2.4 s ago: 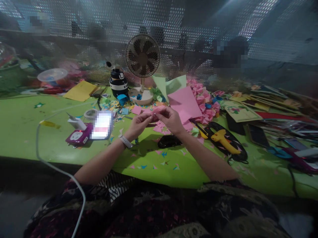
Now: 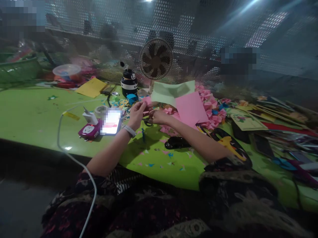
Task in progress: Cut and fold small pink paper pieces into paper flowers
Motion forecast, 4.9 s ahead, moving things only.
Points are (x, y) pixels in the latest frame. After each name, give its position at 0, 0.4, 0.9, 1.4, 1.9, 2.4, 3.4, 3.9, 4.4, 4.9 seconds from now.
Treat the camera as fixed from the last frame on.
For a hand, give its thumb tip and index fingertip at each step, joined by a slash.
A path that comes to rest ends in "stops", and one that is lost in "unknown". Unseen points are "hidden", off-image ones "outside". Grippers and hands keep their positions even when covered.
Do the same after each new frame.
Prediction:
small pink paper piece: (147, 102) (149, 104) (155, 106) (157, 108) stops
small black-handled scissors: (148, 121) (150, 120) (169, 116) (170, 122) (169, 122) stops
left hand: (148, 100)/(147, 105) (153, 105)/(151, 107) (158, 108)/(156, 110) stops
right hand: (150, 122)/(151, 121) (148, 124)/(149, 121) (167, 119)/(172, 118) (165, 125)/(172, 124) (164, 126)/(171, 125) (164, 126)/(170, 126) stops

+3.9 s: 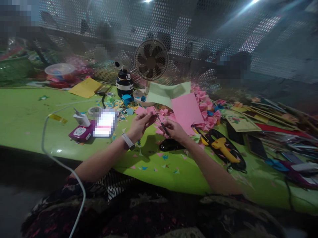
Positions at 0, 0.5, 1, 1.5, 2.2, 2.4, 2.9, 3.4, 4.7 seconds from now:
right hand: (157, 128)/(164, 128) (157, 127)/(165, 129) (157, 128)/(164, 130) (158, 127)/(165, 129) (159, 126)/(165, 129) (159, 126)/(166, 129) (161, 124)/(167, 128) (167, 126)/(171, 128) (161, 132)/(162, 132)

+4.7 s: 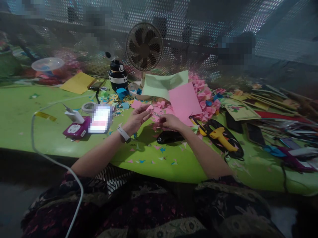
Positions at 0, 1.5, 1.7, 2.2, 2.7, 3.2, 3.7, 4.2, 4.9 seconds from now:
small pink paper piece: (151, 109) (154, 113) (153, 111) (151, 111) (156, 113) stops
small black-handled scissors: (160, 118) (166, 123) (166, 123) (166, 123) (165, 123) (164, 123) (167, 124) (167, 124) hidden
left hand: (150, 111)/(149, 106) (155, 114)/(154, 106) (154, 112)/(152, 110) (155, 113)/(153, 112) (158, 114)/(157, 115) (154, 111)/(154, 113) (158, 118)/(155, 120) (158, 117)/(157, 118) (157, 117)/(158, 118)
right hand: (159, 125)/(160, 124) (158, 114)/(163, 115) (158, 115)/(162, 116) (155, 116)/(160, 116) (157, 115)/(160, 109) (158, 113)/(162, 116) (158, 118)/(165, 120) stops

